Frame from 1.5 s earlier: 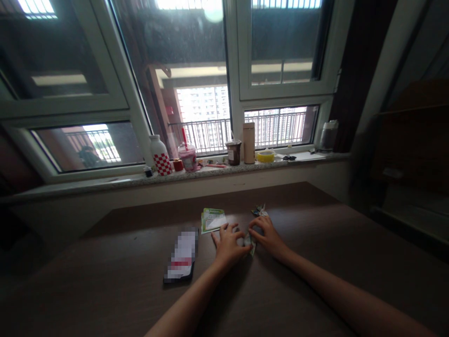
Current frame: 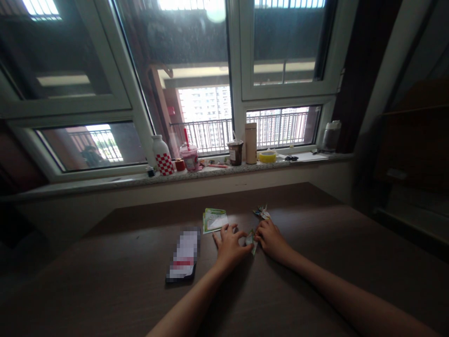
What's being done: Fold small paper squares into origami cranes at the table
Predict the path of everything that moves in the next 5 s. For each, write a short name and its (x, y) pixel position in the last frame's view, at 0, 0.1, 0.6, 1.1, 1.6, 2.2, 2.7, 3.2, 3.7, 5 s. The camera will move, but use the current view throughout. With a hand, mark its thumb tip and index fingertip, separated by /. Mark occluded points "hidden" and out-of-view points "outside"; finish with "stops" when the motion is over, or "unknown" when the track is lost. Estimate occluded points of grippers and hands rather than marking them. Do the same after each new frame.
left hand: (252, 246)/(248, 238) (251, 244)/(248, 237) (250, 240)/(247, 233) (243, 237)/(248, 236) stops
right hand: (256, 237)/(255, 238) (255, 237)/(255, 238) (256, 234)/(255, 235) (257, 235)/(255, 235) (255, 235)/(254, 235) (253, 238)/(254, 238) (252, 240)/(253, 239) (251, 240)/(253, 240) (248, 243)/(252, 239) (251, 236)/(253, 239)

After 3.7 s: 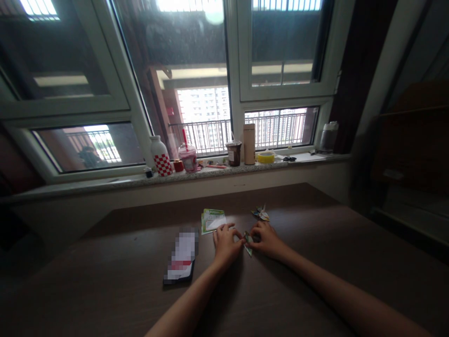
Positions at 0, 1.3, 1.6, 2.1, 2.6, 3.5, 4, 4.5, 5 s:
right hand: (246, 244)/(251, 240) (249, 237)/(251, 240) (251, 236)/(251, 236) (250, 234)/(252, 236) (250, 234)/(251, 237) (249, 238)/(250, 240) (248, 240)/(250, 242) (249, 237)/(250, 240) (251, 234)/(250, 234)

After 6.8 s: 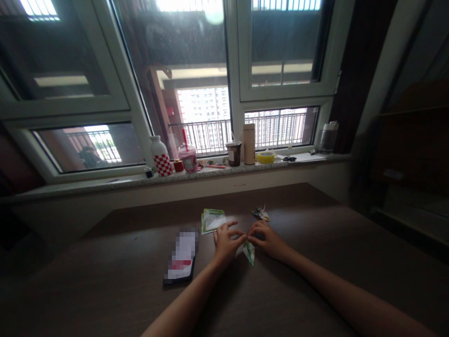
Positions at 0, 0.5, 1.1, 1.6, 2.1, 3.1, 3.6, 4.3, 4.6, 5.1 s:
green patterned origami paper: (249, 251) (250, 251) (248, 249) (249, 242) stops

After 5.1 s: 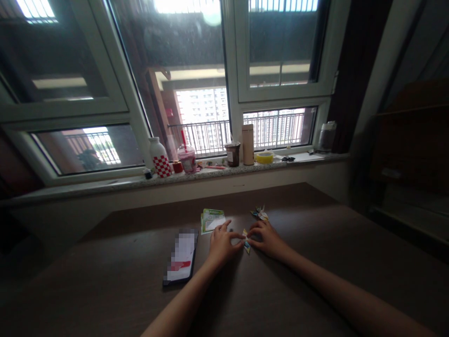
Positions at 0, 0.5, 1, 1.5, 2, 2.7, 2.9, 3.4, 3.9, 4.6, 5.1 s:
left hand: (244, 242)/(243, 237) (248, 253)/(244, 237) (243, 246)/(244, 238) (244, 241)/(244, 239) (245, 241)/(244, 240) (244, 240)/(245, 239) (242, 240)/(245, 239) (241, 242)/(244, 239) (245, 245)/(244, 240) (248, 255)/(243, 241) (244, 251)/(242, 240)
right hand: (248, 241)/(247, 238) (249, 242)/(247, 238) (248, 251)/(248, 238) (249, 238)/(249, 238) (247, 239)/(247, 237) (248, 239)/(247, 238) (250, 238)/(247, 238) (250, 240)/(247, 239) (249, 243)/(247, 239) (249, 248)/(247, 241) (251, 257)/(248, 240)

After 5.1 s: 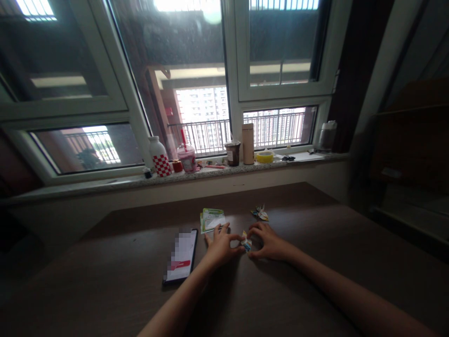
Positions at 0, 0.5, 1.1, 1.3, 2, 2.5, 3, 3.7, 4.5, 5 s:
left hand: (244, 251)/(242, 239) (244, 248)/(243, 239) (240, 241)/(242, 238) (241, 239)/(243, 238) (241, 238)/(244, 238) (241, 239)/(245, 237) stops
right hand: (251, 257)/(248, 240) (250, 247)/(248, 240) (249, 241)/(248, 240) (249, 239)/(248, 239) (250, 239)/(247, 238) (250, 240)/(248, 239) (246, 238)/(248, 237) (244, 240)/(247, 237) (250, 241)/(247, 238) (253, 240)/(247, 238)

